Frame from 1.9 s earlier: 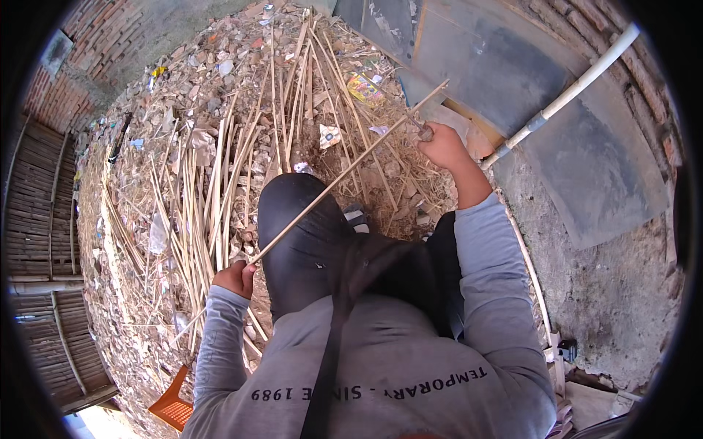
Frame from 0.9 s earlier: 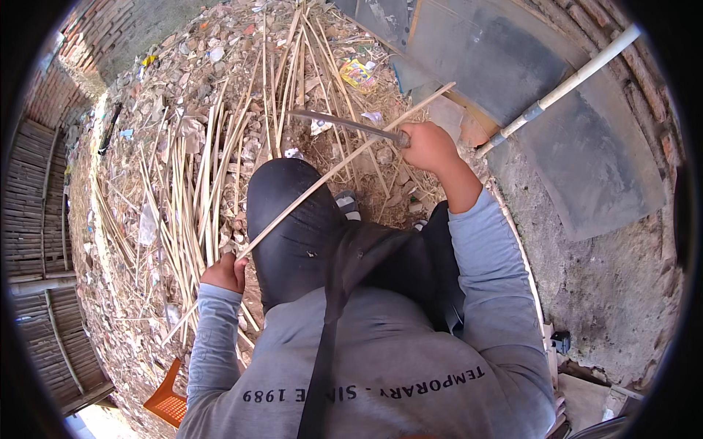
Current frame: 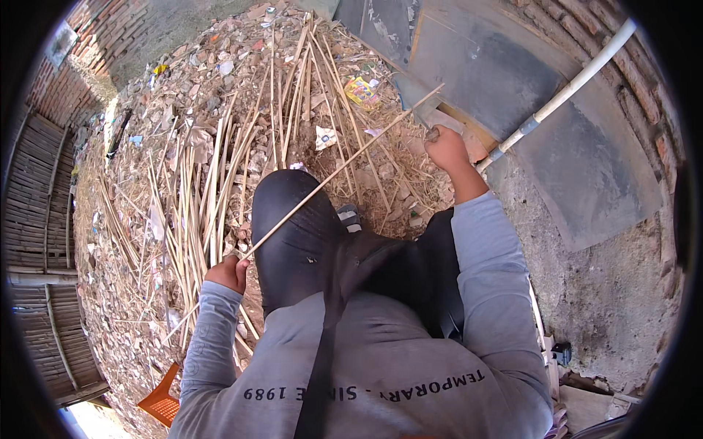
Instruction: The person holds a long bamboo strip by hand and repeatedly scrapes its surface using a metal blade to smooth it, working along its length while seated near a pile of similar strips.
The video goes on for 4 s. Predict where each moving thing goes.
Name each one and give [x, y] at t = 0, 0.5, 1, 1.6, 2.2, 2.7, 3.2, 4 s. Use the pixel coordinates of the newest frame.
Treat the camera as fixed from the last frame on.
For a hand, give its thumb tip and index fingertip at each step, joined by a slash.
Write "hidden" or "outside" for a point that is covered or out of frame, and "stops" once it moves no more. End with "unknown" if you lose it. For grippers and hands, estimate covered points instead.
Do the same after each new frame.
long metal knife: [417, 114] [380, 110] [352, 133] [378, 133] [354, 137] [375, 118] [383, 121] [397, 114]
right hand: [424, 139]/[428, 133] [410, 145]/[409, 132] [405, 153]/[403, 141] [413, 158]/[409, 149] [405, 158]/[407, 149] [415, 150]/[415, 140] [415, 155]/[413, 148] [413, 144]/[414, 138]

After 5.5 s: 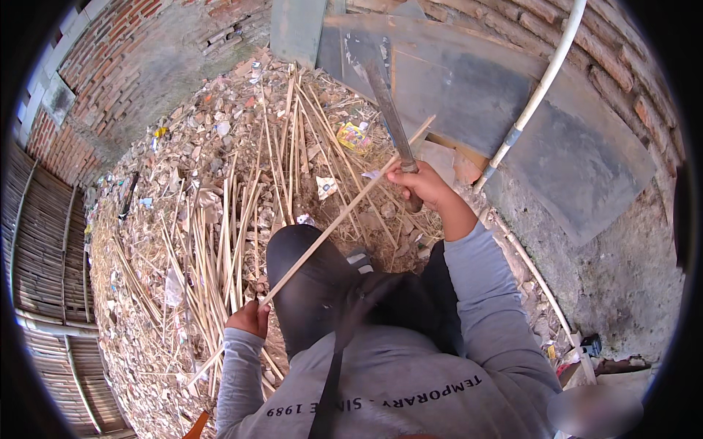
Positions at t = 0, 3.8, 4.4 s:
long bamboo strip: [314, 246] [329, 248] [324, 247]
long metal knife: [392, 122] [361, 144] [358, 175]
left hand: [267, 306]/[256, 314] [282, 316]/[270, 312] [283, 312]/[273, 322]
right hand: [392, 179]/[389, 174] [380, 192]/[377, 177] [397, 204]/[396, 197]

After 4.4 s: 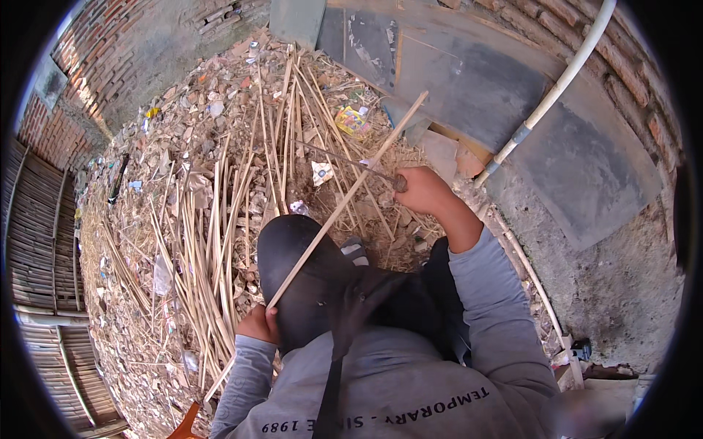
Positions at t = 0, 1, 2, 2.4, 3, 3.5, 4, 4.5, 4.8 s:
long bamboo strip: [317, 239] [312, 252] [311, 249] [312, 247] [312, 251] [310, 245] [304, 246] [306, 253] [303, 247]
long metal knife: [357, 165] [386, 158] [334, 191] [335, 189] [422, 125] [411, 120] [353, 163] [326, 200] [333, 177]
right hand: [398, 197]/[397, 189] [402, 194]/[404, 187] [388, 199]/[388, 188] [391, 195]/[391, 184] [424, 170]/[428, 166] [421, 165]/[425, 160] [393, 191]/[394, 183] [379, 209]/[385, 201] [377, 201]/[384, 196]

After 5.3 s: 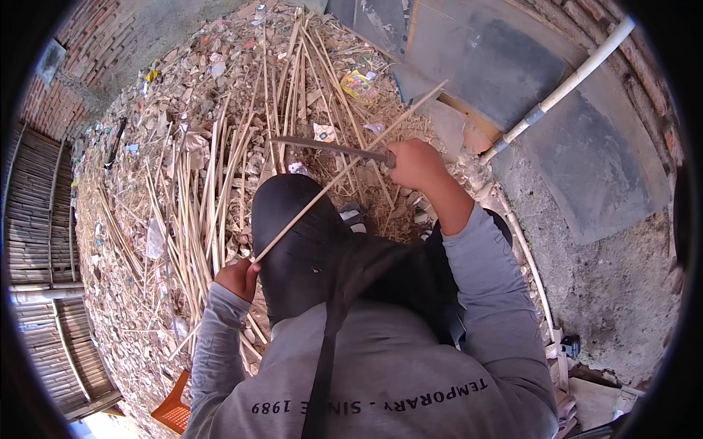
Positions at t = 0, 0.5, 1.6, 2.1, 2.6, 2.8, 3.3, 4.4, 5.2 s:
long bamboo strip: [308, 207] [303, 211] [304, 207] [300, 207] [277, 219] [272, 221] [300, 214] [306, 201] [301, 196]
long metal knife: [338, 148] [388, 118] [404, 111] [330, 164] [353, 154] [338, 169] [378, 143] [355, 124] [367, 109]
left hand: [257, 259]/[247, 270] [257, 257]/[246, 267] [262, 271]/[255, 276] [263, 270]/[253, 281] [257, 236]/[241, 246] [259, 232]/[241, 240] [261, 252]/[248, 264] [261, 251]/[249, 263] [254, 252]/[247, 264]
right hand: [393, 159]/[395, 157] [414, 146]/[413, 138] [415, 143]/[422, 133] [389, 177]/[388, 164] [389, 176]/[390, 163] [385, 183]/[384, 168] [391, 171]/[394, 161] [391, 161]/[397, 150] [400, 150]/[403, 142]

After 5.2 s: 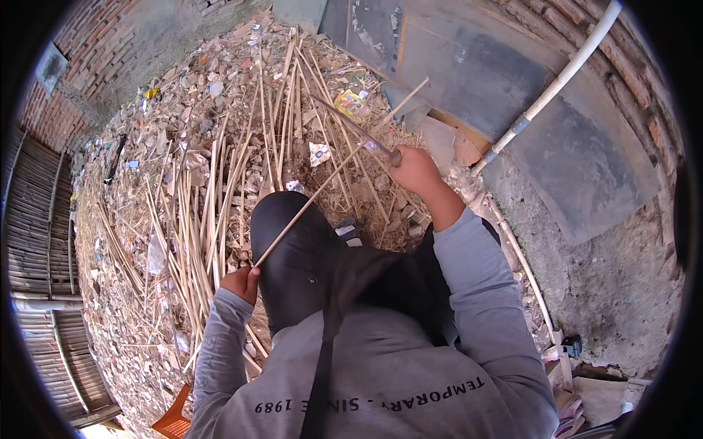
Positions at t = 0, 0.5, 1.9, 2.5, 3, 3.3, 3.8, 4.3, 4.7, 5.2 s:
long metal knife: [360, 131] [342, 175] [382, 124] [377, 131] [411, 119] [376, 122] [361, 143] [361, 131] [352, 140] [364, 135]
left hand: [256, 268]/[250, 280] [249, 294]/[242, 306] [241, 289]/[238, 300] [244, 288]/[239, 300] [243, 285]/[240, 298] [240, 285]/[242, 300] [259, 273]/[249, 281] [257, 272]/[247, 282] stops
right hand: [393, 168]/[396, 160] [395, 184]/[395, 173] [421, 160]/[422, 152] [416, 163]/[419, 154] [428, 150]/[433, 140] [423, 157]/[425, 146] [407, 171]/[405, 161] [412, 163]/[413, 150] [405, 165]/[404, 153] [414, 161]/[414, 150]

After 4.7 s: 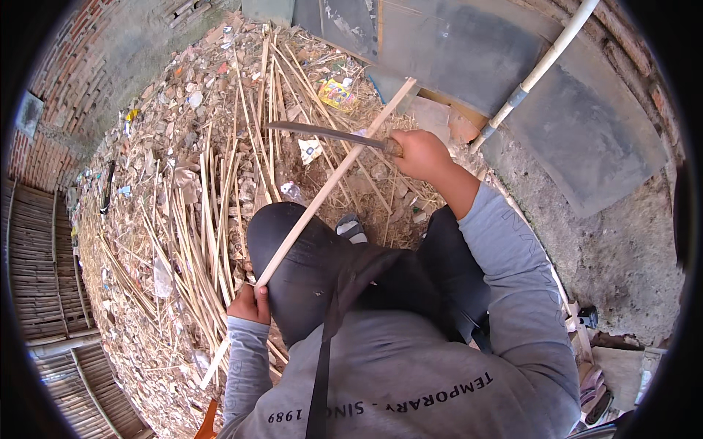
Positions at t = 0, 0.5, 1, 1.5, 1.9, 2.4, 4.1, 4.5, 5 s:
long metal knife: [341, 135] [353, 128] [386, 109] [376, 109] [385, 104] [359, 122] [338, 150] [402, 109] [334, 152]
right hand: [401, 154]/[399, 142] [410, 149]/[408, 137] [417, 143]/[418, 133] [421, 142]/[421, 131] [429, 138]/[430, 130] [420, 147]/[415, 135] [401, 162]/[399, 152] [415, 137]/[416, 127] [395, 169]/[396, 158]

